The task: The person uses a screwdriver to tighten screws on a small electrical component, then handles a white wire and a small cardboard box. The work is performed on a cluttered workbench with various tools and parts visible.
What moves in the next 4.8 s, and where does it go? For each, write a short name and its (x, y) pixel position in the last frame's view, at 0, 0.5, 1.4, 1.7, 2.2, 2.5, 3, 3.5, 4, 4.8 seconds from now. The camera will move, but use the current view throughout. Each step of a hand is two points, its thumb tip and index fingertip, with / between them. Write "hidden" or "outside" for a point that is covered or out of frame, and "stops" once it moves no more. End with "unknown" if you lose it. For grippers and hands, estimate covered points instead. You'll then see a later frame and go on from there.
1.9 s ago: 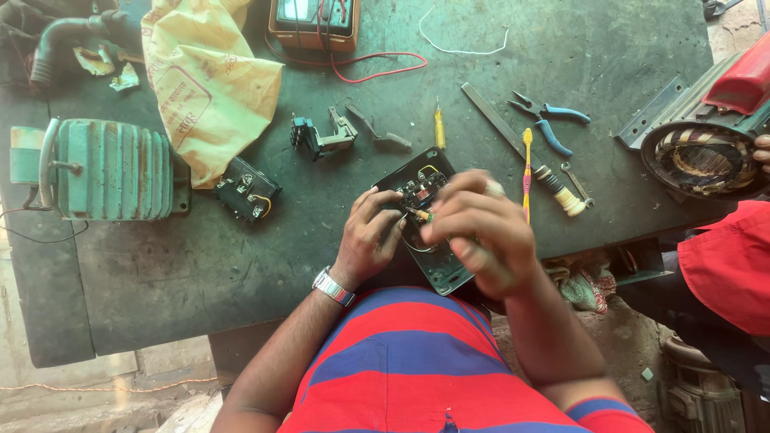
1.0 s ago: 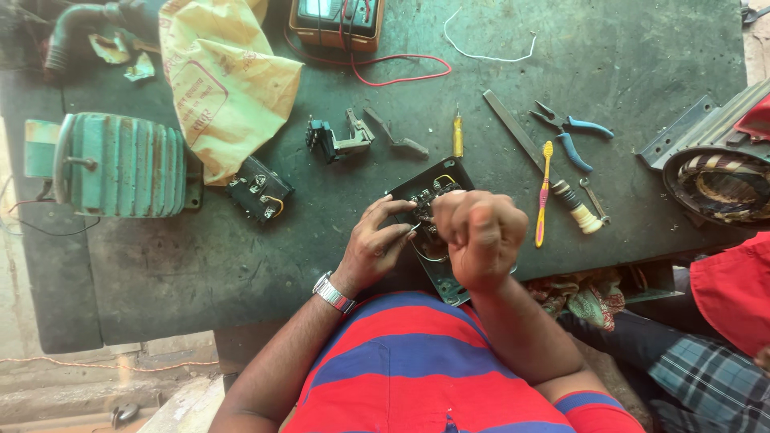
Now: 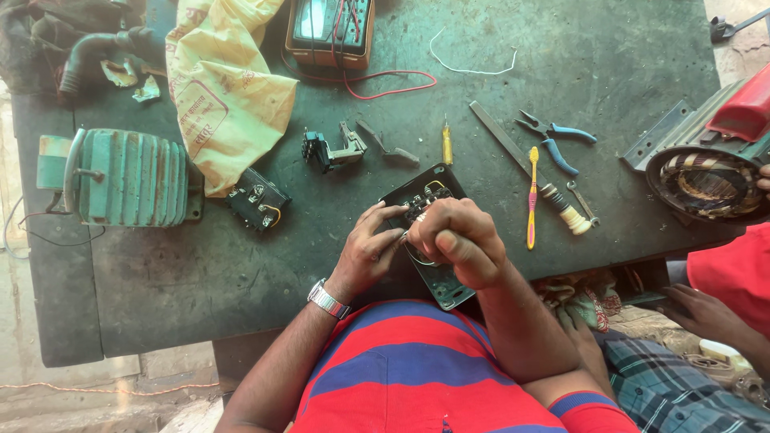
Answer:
green-handled screwdriver: (434, 225) (443, 230) (553, 245) (511, 253) (551, 255) (554, 255) (476, 250) (467, 236) (448, 236) (439, 233)
black starter box with contactor: (436, 237) (439, 235) (448, 242) (446, 239) (444, 244) (451, 255) (449, 253) stops
left hand: (402, 242)/(404, 234) (407, 240)/(407, 231) (390, 228)/(385, 216) (390, 226)/(388, 212) (383, 241)/(370, 244) (383, 253)/(375, 247) (406, 200)/(412, 190) (399, 243)/(432, 225) (401, 245)/(428, 227) (406, 243)/(424, 218)
right hand: (448, 237)/(436, 250) (504, 211)/(485, 228) (527, 229)/(535, 224) (489, 245)/(495, 239) (483, 217)/(486, 211) (531, 220)/(526, 213) (526, 236)/(514, 224) (514, 217)/(505, 207) (488, 213)/(469, 216) (470, 228)/(454, 219)

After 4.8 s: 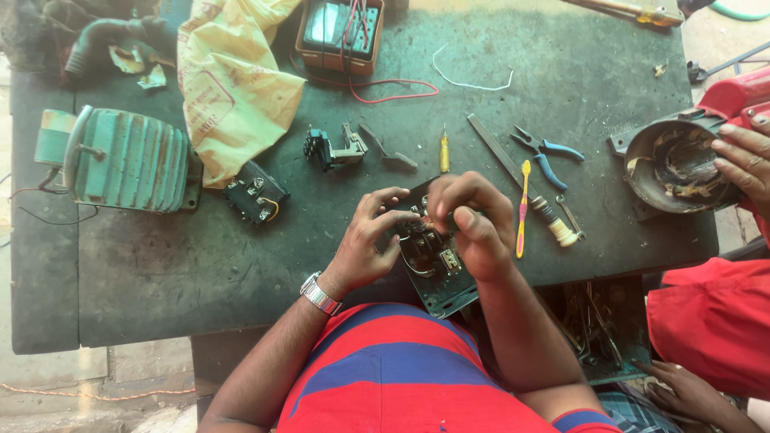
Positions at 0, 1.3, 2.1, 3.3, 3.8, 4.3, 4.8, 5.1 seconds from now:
green-handled screwdriver: (430, 221) (441, 234) (439, 224) (481, 215) (490, 216) (495, 219) (487, 220) (488, 218)
black starter box with contactor: (433, 245) (445, 252) (441, 253) (442, 252) (443, 251) (445, 252) (451, 253) (453, 254)
left hand: (395, 240)/(415, 216) (425, 236)/(427, 220) (427, 235)/(416, 212) (417, 241)/(418, 227) stops
right hand: (460, 216)/(444, 211) (433, 270)/(439, 219) (455, 229)/(459, 195) (494, 217)/(515, 194) (508, 220)/(533, 201) (512, 223)/(543, 204) (497, 227)/(523, 205) (479, 219)/(494, 201)

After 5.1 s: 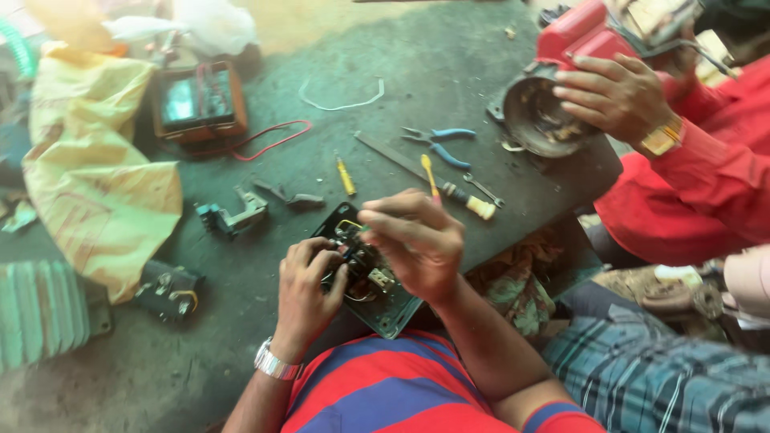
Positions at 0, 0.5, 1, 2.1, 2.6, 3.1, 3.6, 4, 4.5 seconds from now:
green-handled screwdriver: (373, 228) (367, 225) (360, 231) hidden hidden hidden (364, 234) (367, 247) (357, 210)
black starter box with contactor: (365, 271) (365, 269) (367, 267) (359, 266) (349, 283) (360, 293) (365, 267) stops
right hand: (363, 233)/(365, 213) (371, 229)/(363, 204) (378, 229)/(368, 207) (358, 242)/(356, 214) (360, 241)/(351, 216) (353, 255)/(342, 216) (364, 244)/(388, 196) (375, 253)/(387, 226) (356, 216)/(356, 161)

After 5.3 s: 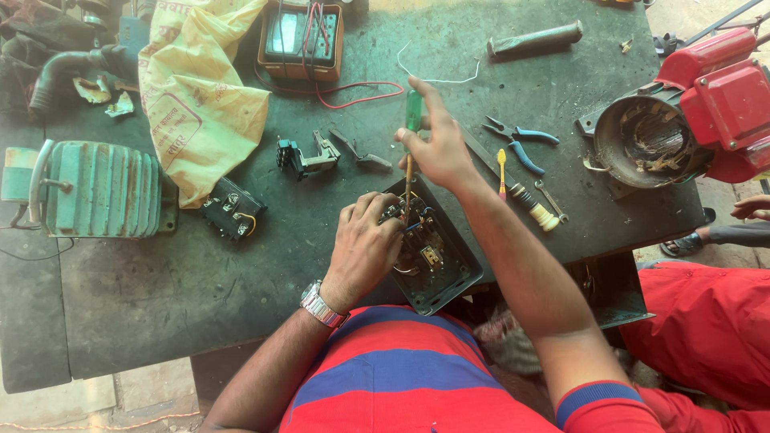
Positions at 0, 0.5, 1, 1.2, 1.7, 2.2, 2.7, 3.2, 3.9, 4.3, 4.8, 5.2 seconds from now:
green-handled screwdriver: (410, 150) (445, 151) (520, 175) (527, 187) (485, 173) (447, 187) stops
black starter box with contactor: (422, 244) (424, 244) (418, 243) (418, 243) (418, 243) (417, 242) (408, 241) (394, 242) stops
long white wire: (434, 81) (434, 81) (434, 81) (434, 81) (434, 81) (431, 81) (501, 133) (485, 197) (418, 271) (421, 263) (423, 243) (432, 240)
short blue wire: (413, 226) (414, 225) (365, 214) (347, 210) (333, 218) stops
left hand: (399, 236)/(401, 224) (403, 236)/(400, 224) (381, 224)/(377, 217) (343, 221)/(337, 218) (343, 233)/(327, 247) (392, 264)/(373, 267) (378, 246)/(364, 219) (376, 217)/(374, 203) (376, 289)/(372, 262) (371, 278)/(370, 271) (385, 286)/(380, 286) (385, 279)/(379, 275)
right hand: (397, 129)/(409, 68) (442, 130)/(476, 74) (529, 157)/(589, 121) (532, 170)/(592, 138) (471, 168)/(484, 143) (456, 67)/(454, 63) (506, 179)/(500, 174) (470, 247)/(461, 243) (436, 272)/(429, 260) (443, 265)/(436, 254) (474, 241)/(459, 239) (473, 232)/(466, 228)

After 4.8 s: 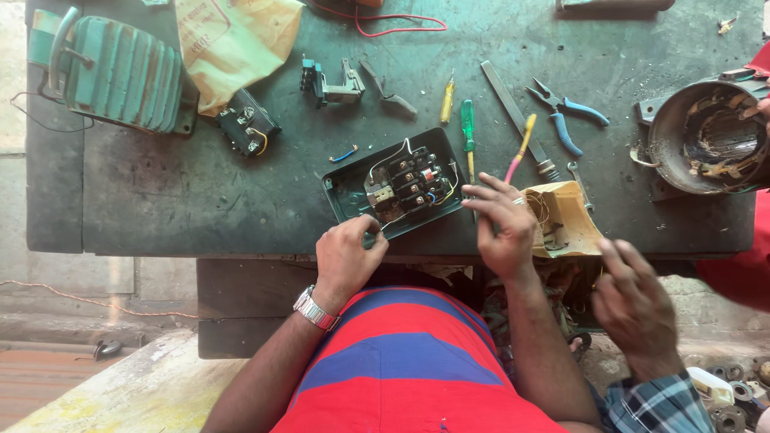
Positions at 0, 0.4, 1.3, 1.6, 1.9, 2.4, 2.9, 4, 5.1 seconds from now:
long white wire: (431, 202) (441, 202) (428, 209) (428, 206) (431, 205) (429, 203) (446, 204) (446, 202) (438, 207)
left hand: (381, 234)/(375, 233) (383, 227)/(378, 222) (393, 240)/(393, 231) (396, 245)/(401, 237) (396, 251)/(404, 243) (401, 240)/(399, 233) (391, 220)/(393, 206) (390, 227)/(387, 226) (383, 221)/(374, 219)
right hand: (481, 207)/(465, 202) (483, 198)/(476, 192) (410, 232)/(405, 225) (417, 232)/(416, 232) (421, 230)/(420, 229) (414, 214)/(412, 213) (464, 186)/(472, 158) (472, 182)/(478, 159) (471, 161)/(472, 153)

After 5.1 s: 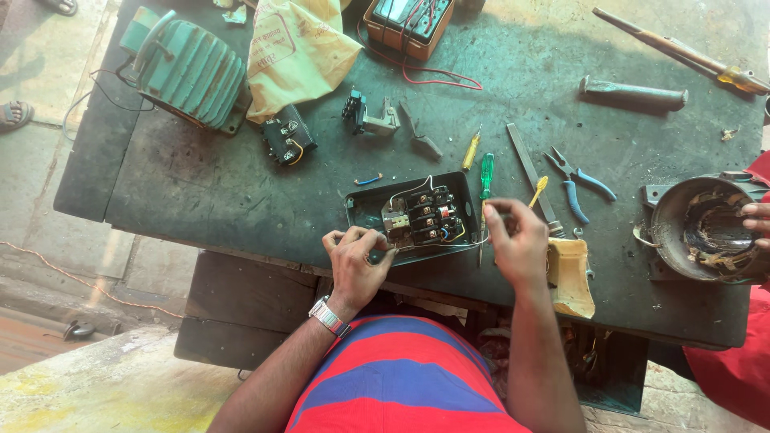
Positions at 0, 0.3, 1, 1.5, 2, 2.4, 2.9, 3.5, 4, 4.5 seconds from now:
long white wire: (450, 245) (453, 247) (474, 219) (473, 214) (471, 218) (480, 229) (474, 238) (457, 235) (457, 241) (440, 238)
left hand: (394, 250)/(386, 246) (396, 254)/(386, 253) (411, 270)/(389, 253) (411, 278)/(394, 248) (418, 283)/(412, 243) (416, 283)/(419, 255) (404, 262)/(407, 249) (401, 272)/(410, 259) (396, 254)/(397, 245) (387, 251)/(387, 248)
right hand: (486, 210)/(488, 203) (481, 240)/(484, 217) (439, 259)/(430, 262) (436, 266)/(427, 270) (441, 256)/(426, 265) (447, 250)/(430, 264) (452, 243)/(452, 237) (476, 222)/(469, 212) (476, 227)/(471, 219) (475, 218)/(468, 203)

